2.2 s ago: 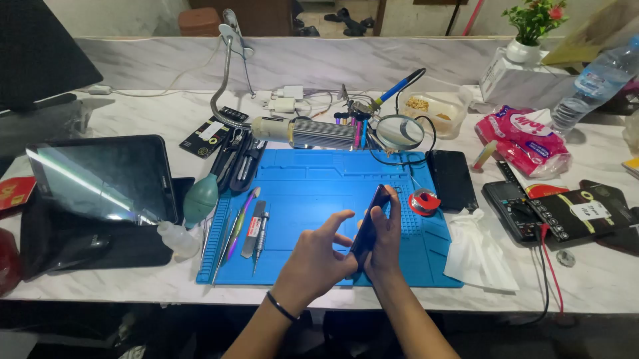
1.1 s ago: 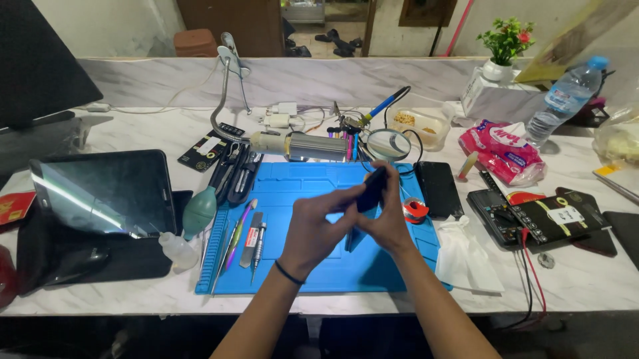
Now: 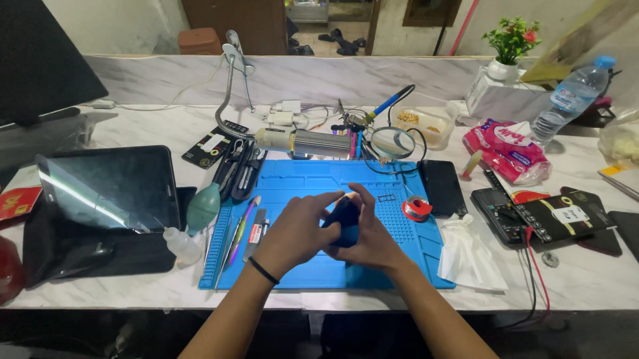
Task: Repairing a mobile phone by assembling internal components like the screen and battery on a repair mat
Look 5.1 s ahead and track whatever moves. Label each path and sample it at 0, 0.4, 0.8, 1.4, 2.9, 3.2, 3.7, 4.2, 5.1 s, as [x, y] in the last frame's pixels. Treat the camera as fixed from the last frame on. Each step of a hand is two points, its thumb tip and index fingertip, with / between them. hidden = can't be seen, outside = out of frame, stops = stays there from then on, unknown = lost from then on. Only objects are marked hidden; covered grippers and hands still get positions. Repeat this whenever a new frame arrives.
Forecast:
smartphone body with screen and battery: [344, 219] [332, 221] [364, 226] [366, 222] [317, 206] stops
dark phone back cover: [347, 221] [332, 225] [365, 229] [368, 225] [372, 234] [424, 223] [434, 253] [396, 242] [392, 244]
left hand: [332, 230]/[347, 194] [301, 229]/[287, 217] [348, 251]/[338, 226] [367, 253]/[352, 218] [314, 218]/[316, 212] stops
right hand: [326, 249]/[348, 185] [382, 235]/[404, 213] [405, 213]/[351, 206] [398, 211]/[361, 203] [387, 216]/[370, 203] [413, 210]/[409, 210] [420, 248]/[424, 225] [397, 228]/[404, 209] [399, 273]/[396, 270]

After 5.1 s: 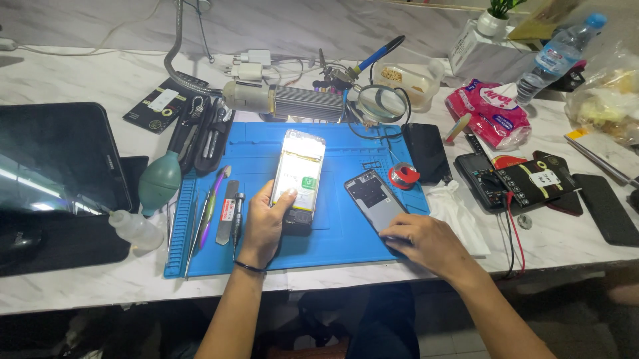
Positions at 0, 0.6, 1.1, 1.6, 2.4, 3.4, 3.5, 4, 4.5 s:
smartphone body with screen and battery: [299, 177] [289, 177] [285, 176] [286, 177] [288, 177] [288, 178] [290, 178] [292, 178] [298, 179]
dark phone back cover: [380, 211] [380, 211] [380, 211] [380, 211] [378, 210] [325, 180] [310, 175] [301, 173] [300, 171]
left hand: [297, 188]/[299, 184] [293, 186]/[294, 185] [290, 184]/[290, 184] [293, 186]/[295, 187] [291, 187]/[294, 187] [291, 199]/[296, 185] stops
right hand: [388, 244]/[385, 240] [383, 223]/[388, 220] [331, 164]/[335, 165] [350, 163]/[358, 173] [375, 233]/[396, 186] [327, 201]/[327, 171] [318, 197]/[325, 174] [316, 195]/[311, 168] [345, 185]/[332, 152]

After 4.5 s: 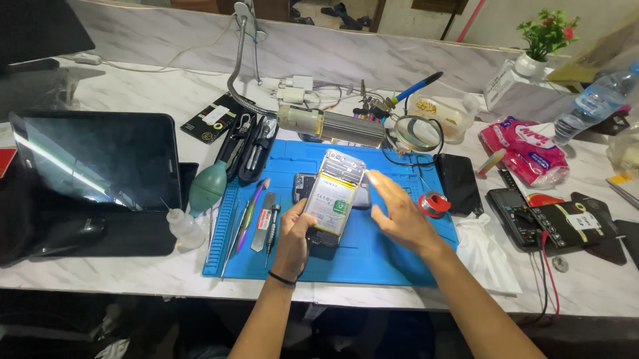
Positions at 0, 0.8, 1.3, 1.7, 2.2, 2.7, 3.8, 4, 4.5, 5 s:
smartphone body with screen and battery: [334, 197] [368, 252] [367, 250] [361, 248] stops
precision screwdriver: [272, 231] [272, 231] [272, 231] [272, 231] [272, 231] [272, 210] [315, 228] [314, 227] [334, 218] [313, 217]
left hand: [322, 220]/[332, 208] [356, 252]/[351, 249] [360, 271]/[351, 225] [346, 272]/[353, 222] [272, 229]/[264, 209] [270, 224]/[267, 219] [313, 239]/[307, 215] [312, 237]/[307, 214] [332, 226]/[348, 205] [325, 221]/[309, 213]
right hand: [375, 208]/[365, 175] [420, 236]/[424, 214] [423, 236]/[423, 217] [422, 236]/[420, 218] [414, 237]/[408, 219] [374, 250]/[363, 231] [351, 262]/[348, 257] stops

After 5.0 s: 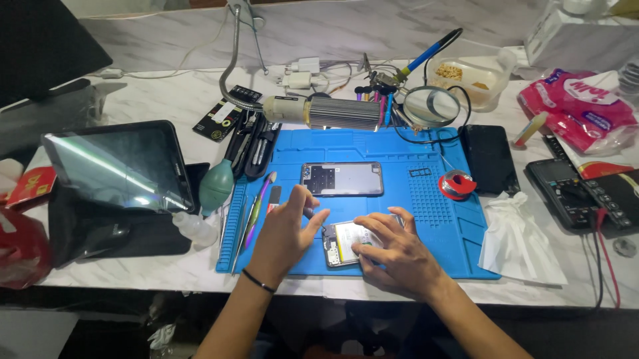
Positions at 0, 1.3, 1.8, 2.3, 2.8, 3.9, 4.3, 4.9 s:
precision screwdriver: [310, 212] hidden hidden hidden hidden [325, 225] [326, 225] hidden
left hand: [327, 215]/[310, 207] [353, 225]/[331, 212] [346, 218]/[322, 204] [348, 219]/[328, 198] [341, 218]/[323, 201] [322, 213]/[329, 197] [325, 217]/[331, 201] [339, 220]/[341, 208]
right hand: [360, 254]/[357, 250] [345, 252]/[345, 245] stops

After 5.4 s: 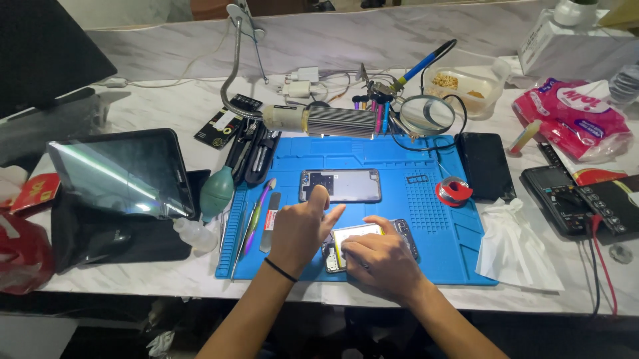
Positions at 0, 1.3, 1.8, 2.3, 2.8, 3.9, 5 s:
precision screwdriver: hidden hidden hidden hidden hidden [313, 230] [391, 236]
left hand: [344, 210]/[320, 208] [357, 230]/[336, 211] [342, 226]/[326, 208] [342, 230]/[331, 207] [336, 230]/[334, 207] [317, 228]/[316, 214] [400, 241]/[396, 227]
right hand: [350, 252]/[344, 251] [342, 255]/[344, 251] [342, 255]/[344, 252] [341, 254]/[346, 254] [340, 255]/[343, 251] [342, 255]/[341, 250] [398, 284]/[383, 264]

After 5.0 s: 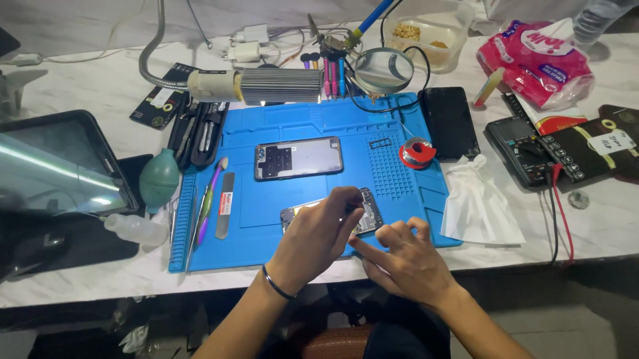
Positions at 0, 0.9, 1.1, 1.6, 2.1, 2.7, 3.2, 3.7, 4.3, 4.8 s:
precision screwdriver: [351, 209] [378, 237] [377, 237] [374, 235] hidden hidden hidden hidden [371, 212] [363, 207]
left hand: [361, 214]/[356, 199] [355, 243]/[381, 233] [359, 240]/[371, 227] [357, 240]/[377, 233] [386, 229]/[382, 218] [366, 236]/[386, 220] [403, 224]/[376, 210] [384, 212]/[360, 197] [371, 217]/[374, 202] [368, 215]/[368, 199]
right hand: [366, 256]/[348, 238] [367, 257]/[360, 244] [367, 256]/[365, 250] [368, 253]/[366, 246] [374, 255]/[380, 251] [378, 251]/[379, 234] [379, 251]/[378, 237] [377, 250]/[370, 232] [376, 249]/[372, 232] [373, 244]/[368, 225]

